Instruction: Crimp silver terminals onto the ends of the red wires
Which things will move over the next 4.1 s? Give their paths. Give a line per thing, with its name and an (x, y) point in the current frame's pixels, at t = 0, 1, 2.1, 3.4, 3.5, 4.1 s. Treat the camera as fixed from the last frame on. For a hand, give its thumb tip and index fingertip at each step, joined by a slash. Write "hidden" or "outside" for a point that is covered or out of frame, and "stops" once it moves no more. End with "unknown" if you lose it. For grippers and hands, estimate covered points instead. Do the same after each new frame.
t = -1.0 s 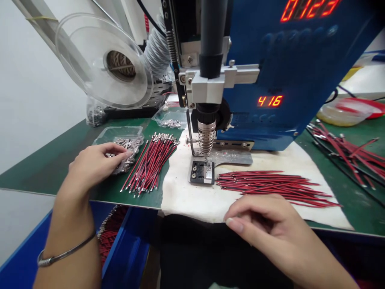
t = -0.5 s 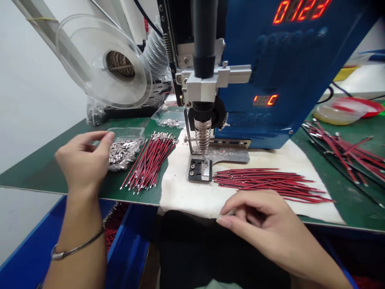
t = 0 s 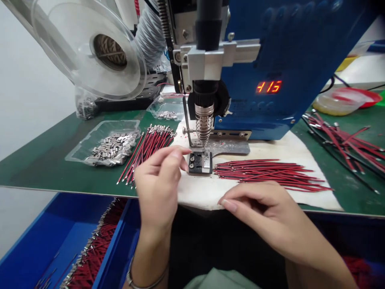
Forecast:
silver terminal: (191, 152) (197, 151) (198, 153) (202, 151) stops
left hand: (177, 149)/(187, 153) (189, 149)/(196, 153) (196, 149)/(196, 161) (201, 151)/(202, 148) (201, 151)/(202, 148) (202, 148)/(197, 151)
right hand: (218, 201)/(222, 213) (243, 184)/(241, 187) (220, 155)/(219, 164) (211, 153)/(210, 159) stops

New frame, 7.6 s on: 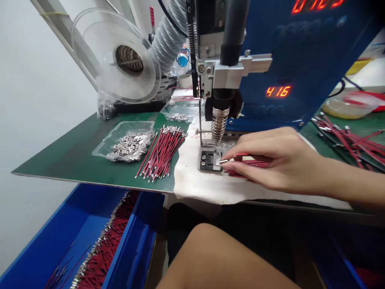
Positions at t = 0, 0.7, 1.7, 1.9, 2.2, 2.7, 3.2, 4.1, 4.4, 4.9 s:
red wire: (242, 157) (243, 151) (230, 147) (230, 146) (232, 150) stops
silver terminal: (224, 161) (226, 151) (219, 147) (219, 146) (215, 149) stops
right hand: (228, 163)/(225, 171) (227, 152)/(229, 160) (231, 149)/(230, 159) (229, 147)/(227, 155) (226, 150)/(229, 155) (222, 151)/(225, 156) (223, 149)/(225, 156) (223, 151)/(225, 159) stops

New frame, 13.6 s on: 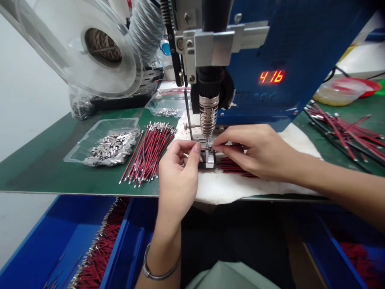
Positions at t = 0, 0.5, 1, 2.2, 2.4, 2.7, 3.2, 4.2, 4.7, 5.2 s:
red wire: (230, 145) (229, 146) (230, 145) (230, 145) (231, 145) (231, 145) (226, 150) (226, 155) (227, 158) (227, 159)
silver terminal: (207, 148) (207, 148) (207, 148) (207, 147) (207, 147) (207, 147) (210, 156) (211, 159) (212, 164) (212, 163)
left hand: (201, 142)/(199, 148) (200, 142)/(196, 148) (201, 142)/(197, 148) (199, 143)/(196, 148) (198, 140)/(193, 148) (193, 138)/(191, 148) (194, 134)/(191, 152) (198, 138)/(195, 155) (201, 138)/(196, 156) (197, 139)/(196, 156)
right hand: (220, 147)/(212, 154) (220, 147)/(213, 154) (220, 147)/(212, 154) (217, 146)/(215, 152) (218, 146)/(216, 152) (220, 147)/(216, 154) (227, 150)/(221, 164) (227, 152)/(222, 168) (226, 156)/(220, 170) (226, 157)/(224, 171)

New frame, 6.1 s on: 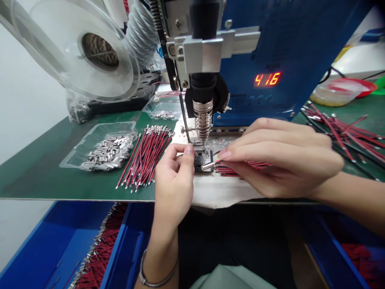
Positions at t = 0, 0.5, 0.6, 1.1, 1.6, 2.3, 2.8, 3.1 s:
red wire: (223, 161) (302, 134) hidden hidden hidden hidden hidden hidden
silver terminal: (208, 166) (283, 135) hidden hidden hidden hidden hidden hidden
left hand: (193, 143)/(192, 160) (191, 146)/(190, 169) (192, 146)/(191, 169) (193, 145)/(193, 169) (194, 146)/(194, 171) (197, 147)/(195, 172) (159, 147)/(163, 161) unknown
right hand: (224, 157)/(221, 170) (301, 137)/(297, 137) unknown

